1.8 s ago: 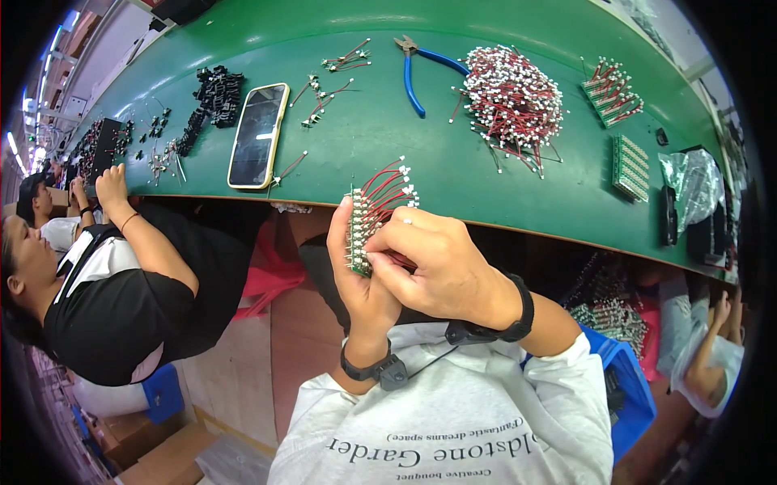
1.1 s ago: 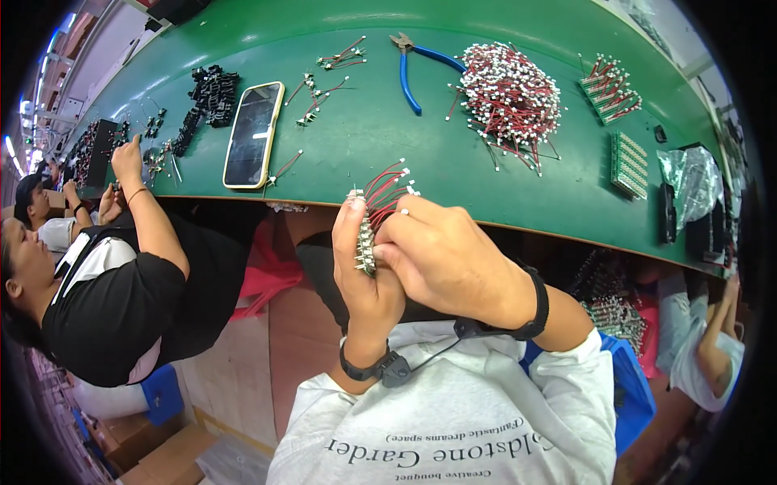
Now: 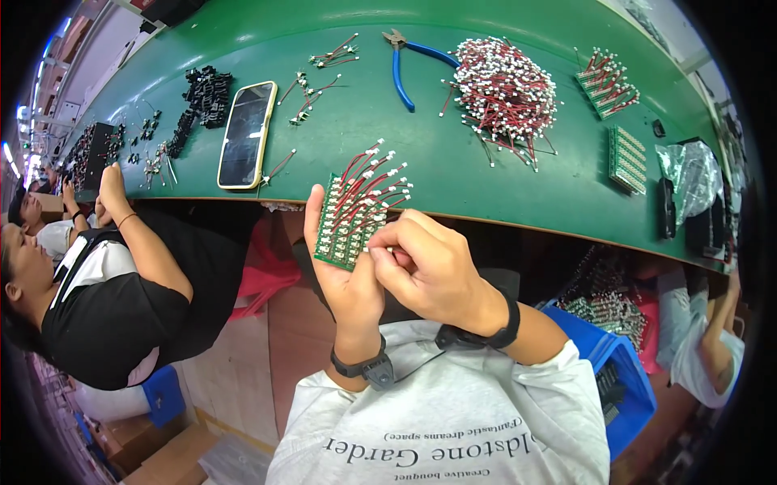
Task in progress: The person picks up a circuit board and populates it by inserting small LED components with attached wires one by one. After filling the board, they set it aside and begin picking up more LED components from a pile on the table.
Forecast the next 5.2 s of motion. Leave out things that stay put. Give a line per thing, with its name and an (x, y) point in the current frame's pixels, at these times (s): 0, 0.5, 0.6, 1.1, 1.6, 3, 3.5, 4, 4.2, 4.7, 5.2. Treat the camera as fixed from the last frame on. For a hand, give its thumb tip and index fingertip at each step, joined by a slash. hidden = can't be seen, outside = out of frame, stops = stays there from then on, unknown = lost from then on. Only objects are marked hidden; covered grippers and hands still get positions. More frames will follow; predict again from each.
green circuit board with red wires: (350, 222) (354, 224) (353, 224) (356, 225) (359, 225) (358, 229) (359, 227) (362, 227) (363, 227) (365, 230) (367, 235)
red wire with white connectors: (386, 251) (383, 226) (383, 226) (379, 232) (385, 223) (381, 246) (382, 226) (385, 221) (385, 223) (386, 223) (392, 230)
left hand: (373, 237)/(313, 189) (382, 235)/(358, 196) (379, 234)/(369, 204) (381, 237)/(371, 204) (386, 244)/(354, 194) (381, 238)/(365, 212) (389, 241)/(346, 194) (387, 243)/(353, 194) (391, 243)/(354, 193) (388, 248)/(353, 197) (383, 265)/(361, 203)
right hand: (379, 254)/(379, 246) (373, 237)/(373, 228) (374, 237)/(373, 227) (379, 242)/(378, 233) (380, 234)/(380, 226) (388, 252)/(385, 244) (383, 250)/(381, 240) (386, 250)/(384, 239) (387, 255)/(381, 243) (391, 261)/(388, 249) (399, 252)/(405, 250)

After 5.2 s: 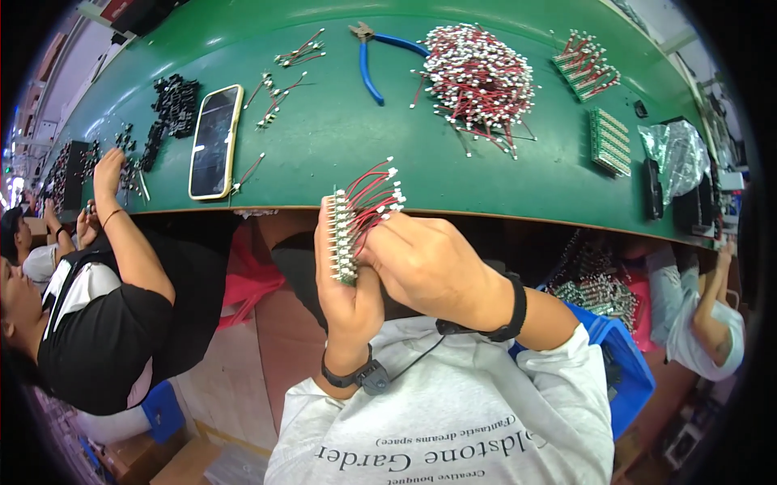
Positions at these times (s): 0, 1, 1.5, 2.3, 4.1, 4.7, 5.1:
green circuit board with red wires: (342, 236) (317, 227) (318, 228) (323, 237) (315, 228) (321, 237) (320, 236)
red wire with white connectors: hidden (437, 102) (337, 258) (350, 232) (325, 261) (328, 252) (326, 251)
left hand: (361, 266)/(333, 204) (342, 248)/(303, 198) (349, 242)/(302, 200) (353, 248)/(304, 203) (346, 240)/(281, 201) (358, 246)/(311, 212) (358, 246)/(310, 213)
right hand: (376, 252)/(381, 250) (430, 110)/(431, 107) (348, 260)/(346, 251) (355, 261)/(360, 254) (335, 267)/(332, 261) (348, 279)/(335, 268) (346, 273)/(339, 265)

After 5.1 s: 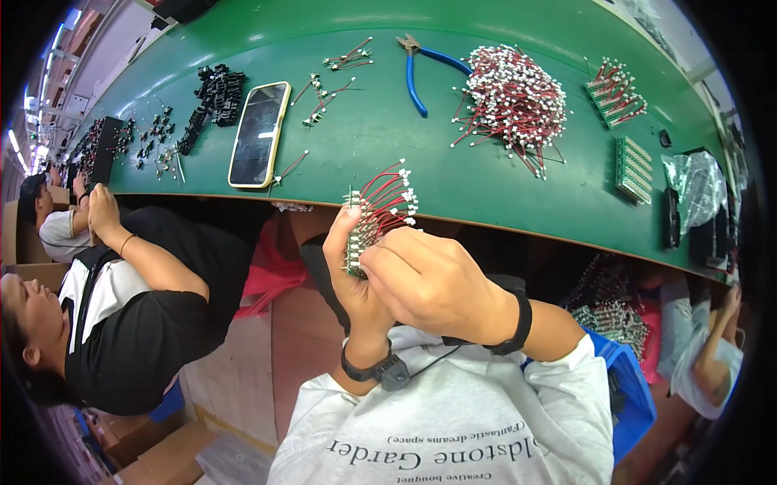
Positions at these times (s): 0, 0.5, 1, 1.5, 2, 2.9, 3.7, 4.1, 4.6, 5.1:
green circuit board with red wires: (359, 234) (361, 234) (369, 235) (358, 229) (344, 226) (357, 226) (364, 230) (347, 228) (356, 226) (359, 224)
red wire with white connectors: hidden hidden hidden (469, 138) (414, 146) (373, 243) (382, 245) hidden hidden hidden
red wire with white connectors: hidden hidden hidden hidden hidden hidden hidden (464, 139) (453, 77) (392, 243)
left hand: (395, 248)/(352, 212) (389, 246)/(354, 212) (395, 245)/(365, 214) (374, 245)/(330, 199) (372, 244)/(313, 196) (379, 240)/(382, 221) (396, 244)/(350, 200) (369, 238)/(335, 197) (383, 238)/(354, 194) (392, 240)/(376, 208)
right hand: (381, 271)/(377, 262) (386, 274)/(385, 265) (390, 265)/(392, 262) (473, 143)/(467, 132) (424, 147)/(422, 143) (377, 263)/(374, 255) (384, 272)/(385, 267) (469, 153)/(462, 139) (453, 83)/(450, 77) (394, 251)/(393, 243)

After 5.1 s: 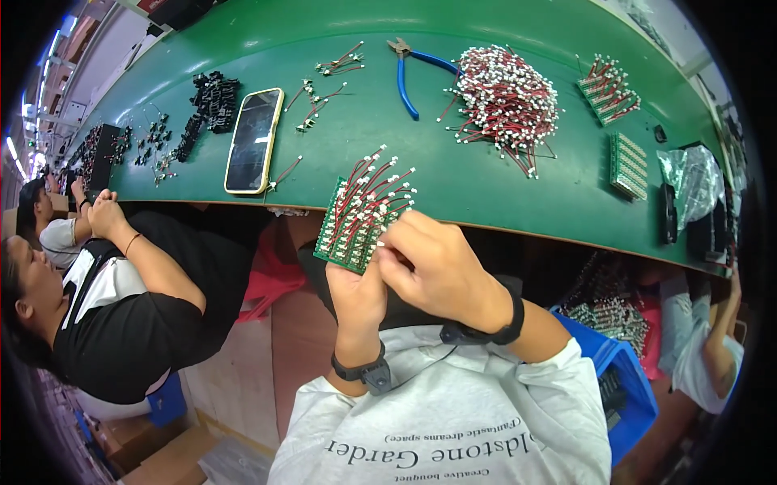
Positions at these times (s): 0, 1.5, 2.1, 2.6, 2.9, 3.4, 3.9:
green circuit board with red wires: (352, 228) (366, 234) (374, 236) (338, 230) (333, 232) (347, 229) (355, 230)
red wire with white connectors: (385, 246) (395, 248) (403, 250) hidden hidden hidden hidden
red wire with white connectors: hidden hidden hidden (469, 137) (456, 128) (409, 227) (386, 260)
left hand: (386, 243)/(369, 212) (405, 257)/(388, 226) (401, 261)/(386, 224) (363, 245)/(357, 222) (365, 248)/(338, 211) (382, 247)/(356, 211) (393, 248)/(385, 226)
right hand: (387, 254)/(386, 246) (393, 266)/(397, 259) (404, 269)/(404, 259) (468, 146)/(470, 140) (462, 128)/(463, 120) (415, 224)/(416, 217) (381, 261)/(382, 248)

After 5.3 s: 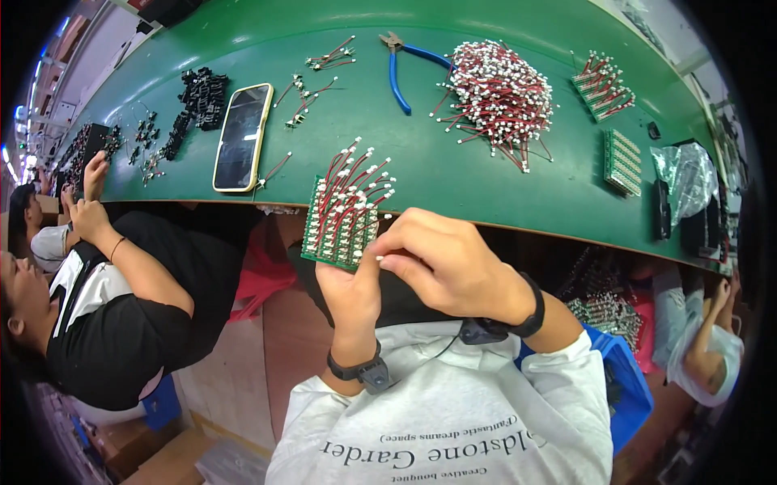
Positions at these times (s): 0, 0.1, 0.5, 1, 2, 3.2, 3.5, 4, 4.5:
green circuit board with red wires: (340, 226) (341, 228) (346, 228) (350, 232) (336, 226) (350, 223) (358, 222) (363, 223) (365, 228)
red wire with white connectors: hidden hidden hidden hidden (417, 220) (380, 236) (385, 234) (393, 246) (389, 239)
left hand: (376, 241)/(352, 213) (380, 243)/(361, 219) (392, 251)/(372, 222) (385, 248)/(371, 221) (374, 240)/(348, 209) (388, 239)/(381, 216) (386, 239)/(377, 216) (396, 241)/(350, 200) (387, 258)/(375, 215)
right hand: (390, 257)/(383, 244) (380, 260)/(376, 248) (380, 264)/(374, 252) (382, 267)/(383, 258) (433, 217)/(423, 210) (381, 259)/(378, 249) (383, 259)/(380, 249) (390, 260)/(390, 253) (390, 255)/(396, 242)

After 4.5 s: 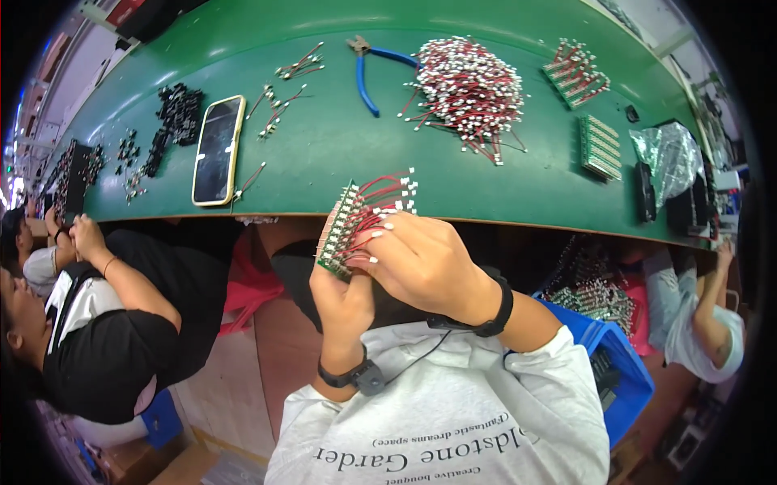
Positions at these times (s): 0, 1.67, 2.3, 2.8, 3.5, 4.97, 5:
green circuit board with red wires: (342, 230) (317, 216) (339, 225) (322, 233) (328, 226) (348, 228) (349, 229)
red wire with white connectors: hidden (397, 192) (346, 230) (396, 222) (400, 202) hidden hidden
left hand: (366, 259)/(351, 217) (264, 234)/(293, 155) (308, 218)/(335, 164) (270, 231)/(303, 169) (282, 228)/(308, 164) (349, 252)/(322, 176) (349, 253)/(322, 177)
right hand: (367, 256)/(371, 242) (404, 178)/(399, 174) (346, 232)/(344, 227) (391, 223)/(385, 221) (399, 202)/(398, 199) (396, 219)/(376, 205) (396, 218)/(374, 204)

